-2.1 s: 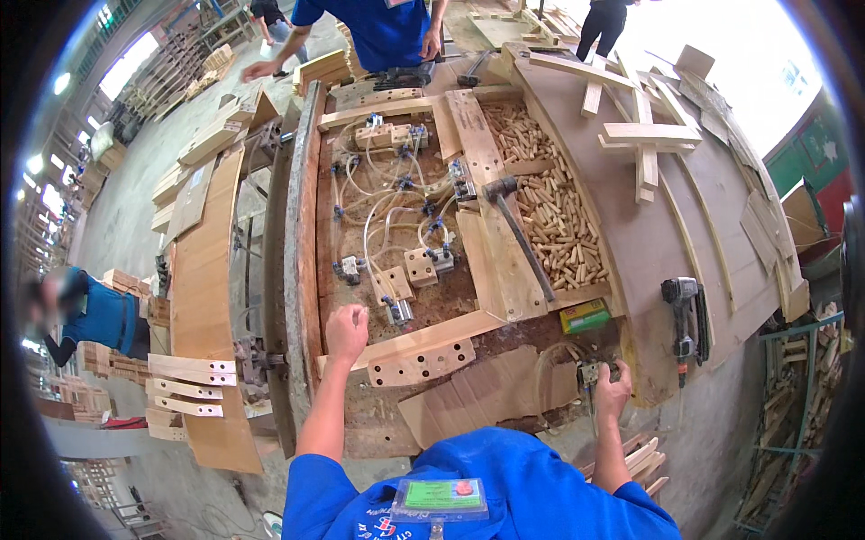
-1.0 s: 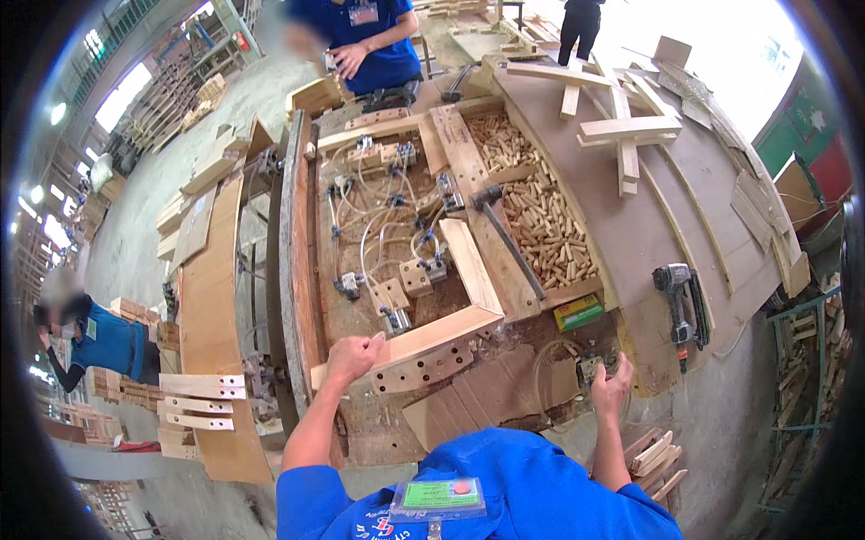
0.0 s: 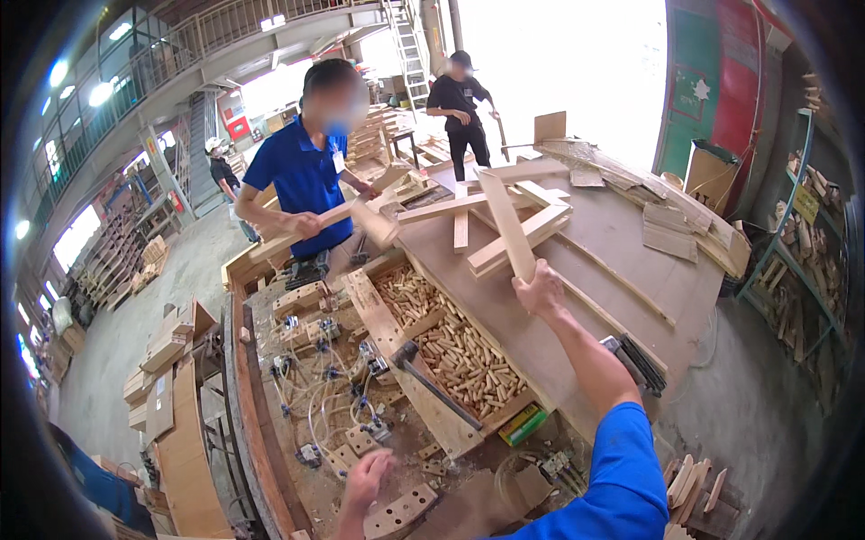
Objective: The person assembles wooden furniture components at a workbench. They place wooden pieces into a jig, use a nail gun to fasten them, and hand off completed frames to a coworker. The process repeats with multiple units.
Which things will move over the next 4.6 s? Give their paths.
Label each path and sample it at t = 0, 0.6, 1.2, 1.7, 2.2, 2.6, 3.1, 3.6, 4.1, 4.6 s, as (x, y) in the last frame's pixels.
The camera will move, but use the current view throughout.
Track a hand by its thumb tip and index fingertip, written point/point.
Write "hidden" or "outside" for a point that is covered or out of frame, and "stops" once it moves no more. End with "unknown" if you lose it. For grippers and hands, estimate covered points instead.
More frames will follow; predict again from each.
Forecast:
L-shaped wooden frame: (507, 227) (499, 226) (498, 247) stops
long drilled wooden rail: outside outside outside outside outside outside (350, 526) outside stops
left hand: (379, 456)/(387, 454) (344, 512)/(348, 508) outside outside outside outside outside/(333, 523) outside/(436, 523) stops
right hand: (510, 282)/(528, 270) (493, 258)/(516, 249) (487, 336)/(495, 312) (472, 432)/(467, 417) (447, 450)/(446, 434) (444, 466)/(441, 453) (475, 460)/(475, 445) (464, 404)/(467, 394) (464, 395)/(466, 389) (462, 395)/(465, 389)

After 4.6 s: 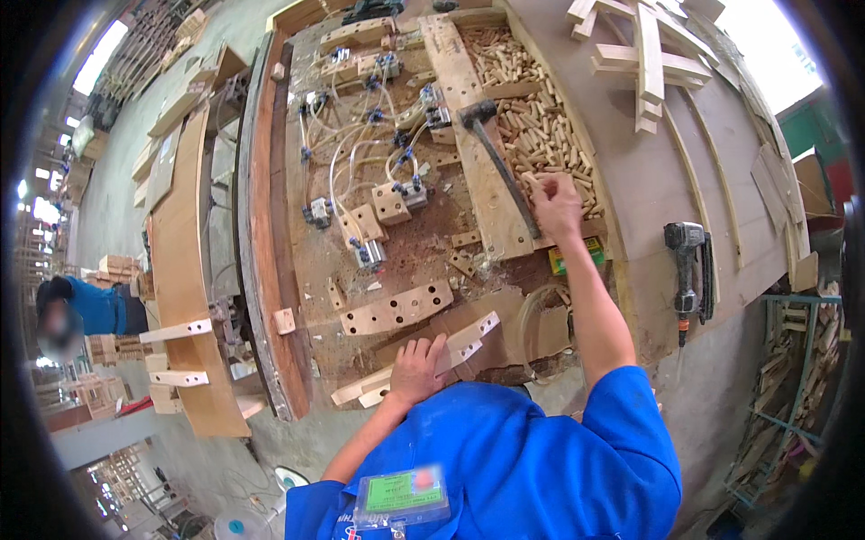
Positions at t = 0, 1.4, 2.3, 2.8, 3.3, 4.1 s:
long drilled wooden rail: (416, 360) (413, 362) (413, 363) (435, 323) (347, 319) (313, 336)
short drilled wooden rail: (426, 374) (424, 375) (422, 376) (440, 351) (401, 316) (427, 290)
small wooden dowels: (534, 182) (495, 303) (489, 325) hidden hidden (359, 293)
left hand: (443, 372)/(444, 334) (444, 368)/(443, 335) (444, 371)/(444, 337) (443, 367)/(416, 333) (376, 342)/(346, 288) (344, 376)/(271, 302)
right hand: (534, 189)/(539, 185) (502, 313)/(503, 309) (497, 325)/(495, 322) (495, 354)/(492, 328) (398, 362)/(404, 289) (465, 318)/(467, 238)

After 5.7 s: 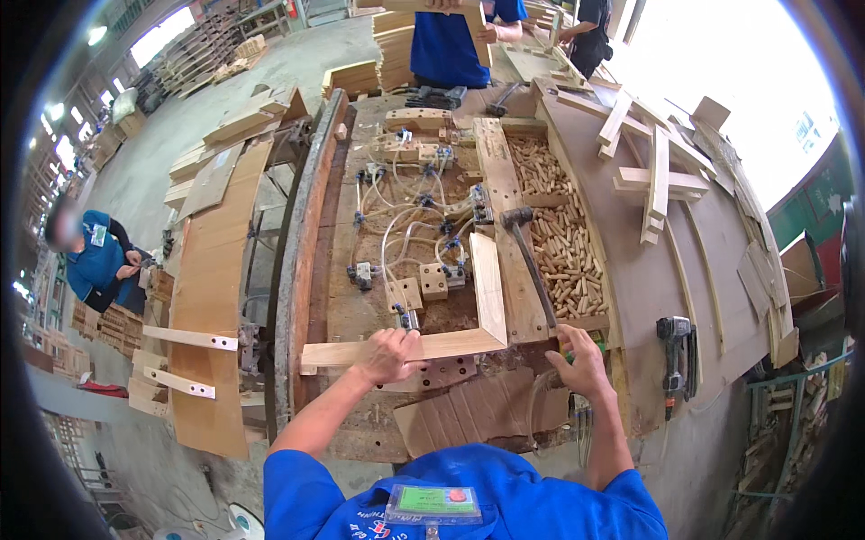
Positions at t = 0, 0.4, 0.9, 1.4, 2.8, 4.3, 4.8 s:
left hand: (427, 368)/(414, 336) (384, 360)/(376, 336) (346, 376)/(361, 355) (351, 375)/(364, 355) (370, 303)/(362, 294) (434, 412)/(429, 410) (436, 407)/(425, 409)
right hand: (553, 356)/(562, 326) (527, 344)/(536, 322) (525, 305)/(539, 275) (496, 313)/(527, 287) (491, 314)/(525, 283) (589, 395)/(609, 385) (588, 394)/(603, 387)

